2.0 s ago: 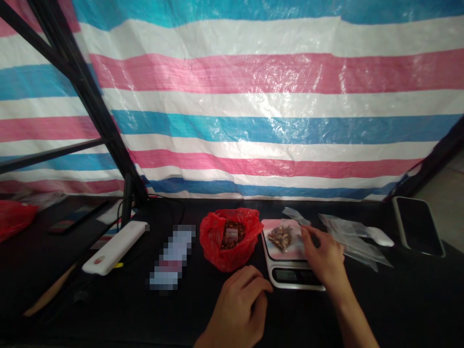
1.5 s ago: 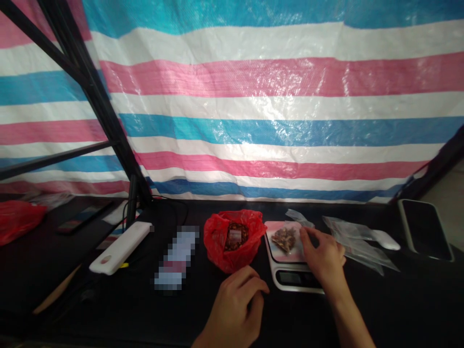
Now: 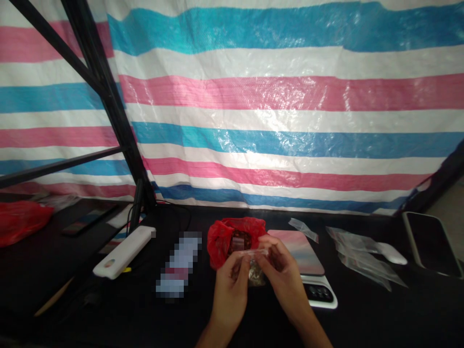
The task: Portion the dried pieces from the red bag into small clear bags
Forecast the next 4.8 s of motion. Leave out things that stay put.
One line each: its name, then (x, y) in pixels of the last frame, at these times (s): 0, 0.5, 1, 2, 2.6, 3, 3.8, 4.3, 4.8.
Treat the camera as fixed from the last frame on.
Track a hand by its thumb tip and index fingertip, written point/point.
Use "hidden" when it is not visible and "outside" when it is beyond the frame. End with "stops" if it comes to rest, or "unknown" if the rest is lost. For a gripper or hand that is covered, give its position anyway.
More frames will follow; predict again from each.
small clear bag of dried pieces: (254, 268) (253, 266) (258, 265) (252, 269) (264, 226) stops
small clear zip bag: (304, 229) (304, 229) (304, 229) (304, 229) (302, 223) (302, 220) (230, 278) (224, 284) (229, 274)
left hand: (254, 254)/(259, 256) (251, 253)/(251, 255) (258, 257)/(259, 257) (234, 259)/(246, 267) (246, 292)/(255, 308) (236, 290)/(245, 303) (215, 265)/(214, 273) (219, 293)/(220, 267) (217, 287)/(228, 257)
right hand: (256, 250)/(260, 244) (256, 250)/(261, 239) (262, 249)/(264, 242) (259, 245)/(266, 234) (278, 211)/(276, 211) (295, 213)/(294, 212) (244, 278)/(243, 261) (223, 290)/(231, 255) (226, 272)/(228, 251)

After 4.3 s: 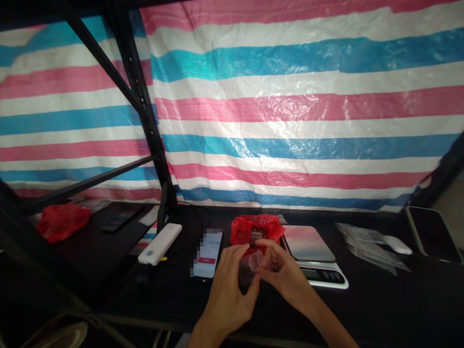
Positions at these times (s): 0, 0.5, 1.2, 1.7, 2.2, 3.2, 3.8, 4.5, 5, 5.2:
small clear zip bag: (251, 266) (253, 258) (255, 260) (241, 252) (244, 250) (237, 247) (246, 253) (241, 247) (229, 242) (227, 242)
small clear plastic scoop cup: (256, 235) (256, 235) (256, 235) (255, 234) (262, 244) (258, 236) (252, 242) (261, 236) (252, 241) (251, 240)
left hand: (249, 271)/(248, 250) (245, 269)/(252, 244) (252, 265)/(258, 255) (248, 252)/(245, 249) (249, 257)/(247, 247) (245, 239)/(241, 241) (247, 251)/(247, 241) (245, 243)/(244, 246) (240, 237)/(236, 237) (237, 235)/(235, 237)
right hand: (253, 267)/(255, 243) (255, 252)/(252, 239) (258, 249)/(258, 242) (258, 238)/(253, 233) (268, 249)/(256, 243) (263, 239)/(257, 231) (264, 250)/(245, 242) (267, 240)/(257, 232) (254, 243)/(245, 237) (250, 241)/(245, 237)

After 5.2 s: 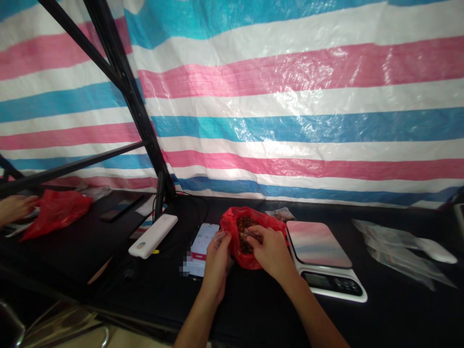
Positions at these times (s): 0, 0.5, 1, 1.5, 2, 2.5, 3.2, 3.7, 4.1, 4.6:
small clear zip bag: (222, 239) (223, 242) (238, 249) (236, 251) (235, 252) (227, 256) (224, 251) (223, 250) (229, 253) (224, 247)
small clear plastic scoop cup: (250, 236) (252, 227) (244, 244) (241, 243) (239, 240) (242, 242) (248, 248) (249, 247) (237, 245) (261, 230)
left hand: (232, 231)/(231, 232) (231, 234)/(229, 234) (240, 251)/(242, 241) (240, 249)/(241, 242) (242, 247)/(240, 241) (231, 254)/(232, 254) (234, 253)/(231, 248) (234, 252)/(231, 247) (238, 249)/(237, 247) (231, 241)/(228, 245)
right hand: (249, 238)/(244, 232) (257, 230)/(253, 222) (256, 247)/(240, 239) (252, 244)/(236, 238) (251, 242)/(237, 235) (251, 244)/(238, 238) (254, 254)/(243, 246) (252, 251)/(244, 241) (248, 248)/(232, 241) (266, 231)/(258, 222)

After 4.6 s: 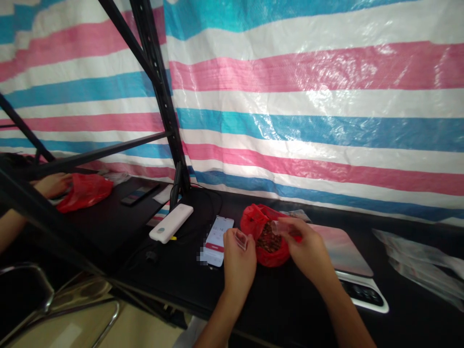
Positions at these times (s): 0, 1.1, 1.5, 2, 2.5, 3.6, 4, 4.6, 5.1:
small clear zip bag: (241, 241) (238, 234) (243, 235) (242, 236) (243, 242) (256, 250) (280, 280) (271, 265) (254, 246)
small clear plastic scoop cup: (279, 228) (271, 235) (272, 240) (273, 240) (279, 240) (268, 240) (291, 228) (286, 215) (273, 236)
left hand: (248, 236)/(246, 239) (251, 231)/(246, 228) (260, 234)/(253, 231) (259, 232)/(251, 231) (261, 235)/(247, 235) (270, 245)/(265, 243) (285, 274)/(286, 278) (274, 259)/(276, 260) (262, 254)/(257, 241)
right hand: (284, 230)/(276, 220) (275, 234)/(262, 225) (278, 240)/(267, 232) (282, 248)/(269, 235) (283, 244)/(274, 229) (284, 249)/(263, 234) (297, 235)/(287, 219) (296, 223)/(285, 207) (281, 242)/(270, 236)

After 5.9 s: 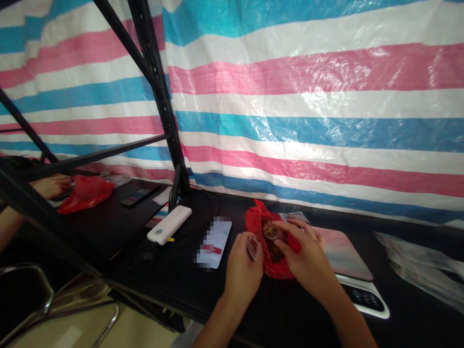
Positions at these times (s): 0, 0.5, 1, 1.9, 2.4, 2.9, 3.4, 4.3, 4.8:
small clear zip bag: (253, 249) (255, 249) (251, 247) (252, 245) (245, 237) (270, 241) (338, 252) (337, 254) (339, 249)
small clear plastic scoop cup: (272, 231) (264, 239) (260, 238) (267, 235) (273, 236) stops
left hand: (256, 245)/(259, 245) (261, 247)/(262, 242) (259, 247)/(259, 242) (263, 244)/(260, 241) (252, 241)/(244, 227) (277, 249)/(269, 231) (280, 271)/(291, 256) (280, 258)/(291, 258) (270, 249)/(280, 253)
right hand: (279, 239)/(271, 225) (273, 241)/(257, 234) (270, 240)/(256, 231) (271, 240)/(260, 229) (272, 241)/(266, 226) (284, 236)/(278, 238) (342, 233)/(339, 223) (355, 240)/(350, 236) (332, 245)/(348, 239)

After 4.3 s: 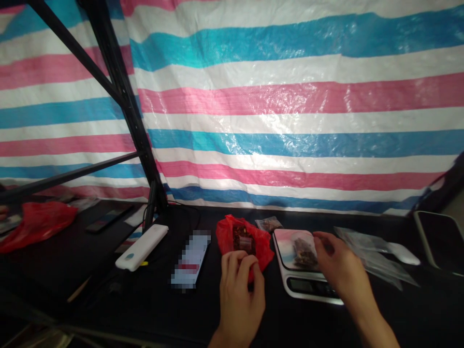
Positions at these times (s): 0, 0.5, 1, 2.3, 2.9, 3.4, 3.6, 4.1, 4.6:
small clear zip bag: (303, 252) (304, 248) (272, 232) (297, 244) (299, 246) (299, 246) (299, 245) (299, 241) (260, 249)
left hand: (251, 265)/(260, 263) (241, 258)/(250, 260) (218, 246)/(225, 247) (224, 246)/(230, 247) (224, 250)/(229, 250) (241, 254)/(246, 255) (247, 258)/(253, 260) (244, 261)/(250, 263) (223, 255)/(229, 257)
right hand: (315, 238)/(312, 234) (298, 245)/(311, 237) (278, 243)/(277, 227) (300, 243)/(299, 233) (319, 242)/(309, 233) (319, 243)/(311, 236) (310, 241)/(308, 234) (296, 244)/(296, 236) (267, 251)/(256, 241)

